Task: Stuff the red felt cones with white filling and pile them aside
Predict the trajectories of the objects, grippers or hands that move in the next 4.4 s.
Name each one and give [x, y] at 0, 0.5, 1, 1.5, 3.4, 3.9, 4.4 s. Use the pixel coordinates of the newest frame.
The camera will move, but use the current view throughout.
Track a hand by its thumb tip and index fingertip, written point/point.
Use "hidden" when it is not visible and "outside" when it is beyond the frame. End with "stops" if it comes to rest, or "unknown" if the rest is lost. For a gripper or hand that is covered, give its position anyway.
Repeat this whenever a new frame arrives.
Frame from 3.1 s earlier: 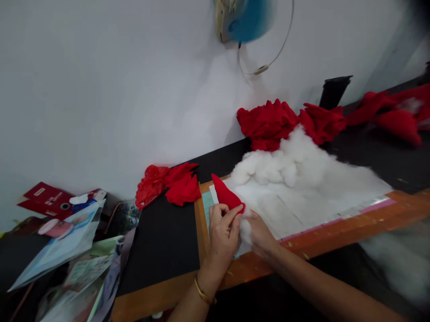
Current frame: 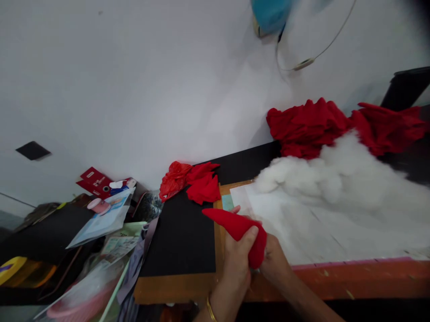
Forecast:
red felt cone: [241, 231] [235, 231] [234, 225] [248, 235] [242, 245] [231, 237] [226, 230]
wad of white filling: hidden [261, 247] [252, 234] hidden hidden hidden [241, 235]
left hand: [252, 225]/[237, 210] [238, 219]/[221, 206] [227, 209]/[230, 209] [256, 229]/[249, 220] [219, 218]/[231, 217] [216, 215]/[222, 216] [212, 212]/[221, 214]
right hand: [243, 239]/[232, 233] [248, 246]/[232, 230] [251, 254]/[237, 237] [245, 236]/[235, 227] unknown

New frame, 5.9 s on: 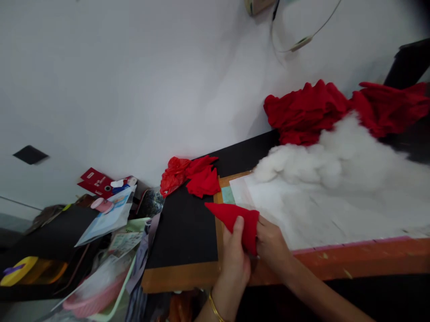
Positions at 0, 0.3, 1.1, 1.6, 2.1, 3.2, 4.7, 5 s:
red felt cone: [238, 222] [235, 218] [237, 230] [228, 219] [236, 223] [229, 218] [228, 221] [233, 219]
left hand: [238, 216]/[238, 210] [238, 212]/[234, 205] [230, 215]/[232, 207] [220, 211]/[223, 205] [234, 217]/[240, 213] [222, 205]/[232, 205] [229, 210]/[236, 208] unknown
right hand: [250, 230]/[237, 228] [256, 237]/[249, 227] [240, 239]/[235, 223] [246, 235]/[235, 230] [244, 237]/[238, 220] [250, 232]/[243, 218] [258, 220]/[254, 209] [245, 233]/[235, 231]

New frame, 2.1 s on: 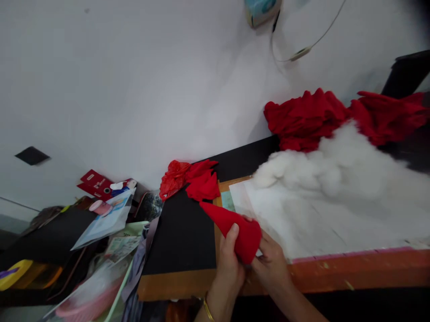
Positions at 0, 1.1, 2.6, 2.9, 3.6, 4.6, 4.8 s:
red felt cone: [236, 229] [229, 223] [228, 226] [233, 225] [239, 227] [240, 226] [243, 228]
left hand: [234, 223]/[240, 218] [222, 210]/[232, 210] [229, 215]/[236, 213] unknown
right hand: [244, 244]/[238, 226] [250, 238]/[243, 224] [259, 226]/[254, 215] [245, 240]/[235, 237] [253, 231]/[255, 225] [254, 230]/[249, 232] [252, 234]/[248, 236]

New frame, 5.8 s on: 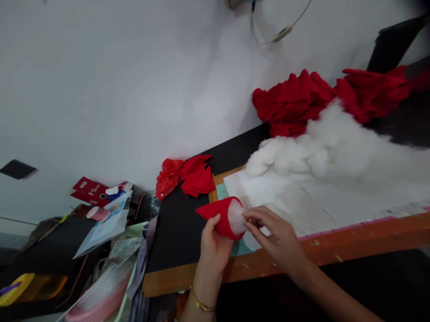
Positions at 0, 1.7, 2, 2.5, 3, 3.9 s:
red felt cone: [221, 216] [250, 210] [250, 207] [266, 223] [256, 213] [255, 210]
left hand: [221, 214]/[222, 207] [255, 228]/[257, 220] [256, 220]/[256, 214] [242, 208]/[246, 205] [238, 221]/[239, 208] [253, 219]/[243, 200]

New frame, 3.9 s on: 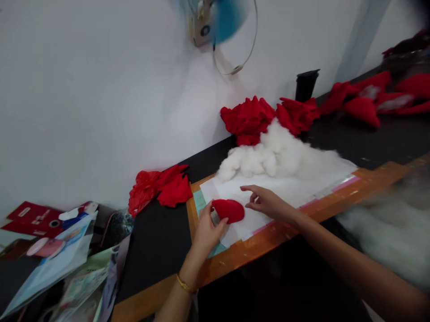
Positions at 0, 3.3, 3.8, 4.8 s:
red felt cone: hidden hidden [153, 203] [170, 211]
left hand: [227, 219]/[218, 202] [164, 218]/[169, 209] [169, 212]/[165, 200] [218, 186]/[209, 175]
right hand: [248, 204]/[242, 189] [218, 194]/[212, 197] [185, 196]/[183, 197] [232, 180]/[218, 172]

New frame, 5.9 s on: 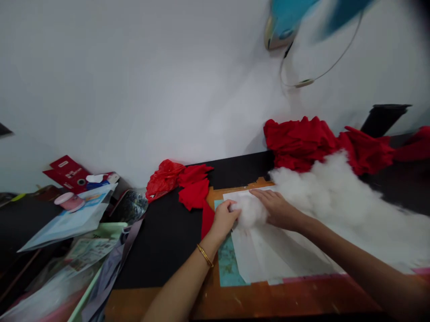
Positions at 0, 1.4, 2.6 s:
red felt cone: [207, 219] [207, 219] [236, 228]
wad of white filling: [250, 211] [243, 242] hidden
left hand: [239, 212]/[239, 205] [241, 251]/[239, 253] [239, 226]/[242, 226]
right hand: [267, 213]/[251, 194] [257, 248]/[247, 253] [240, 238]/[231, 236]

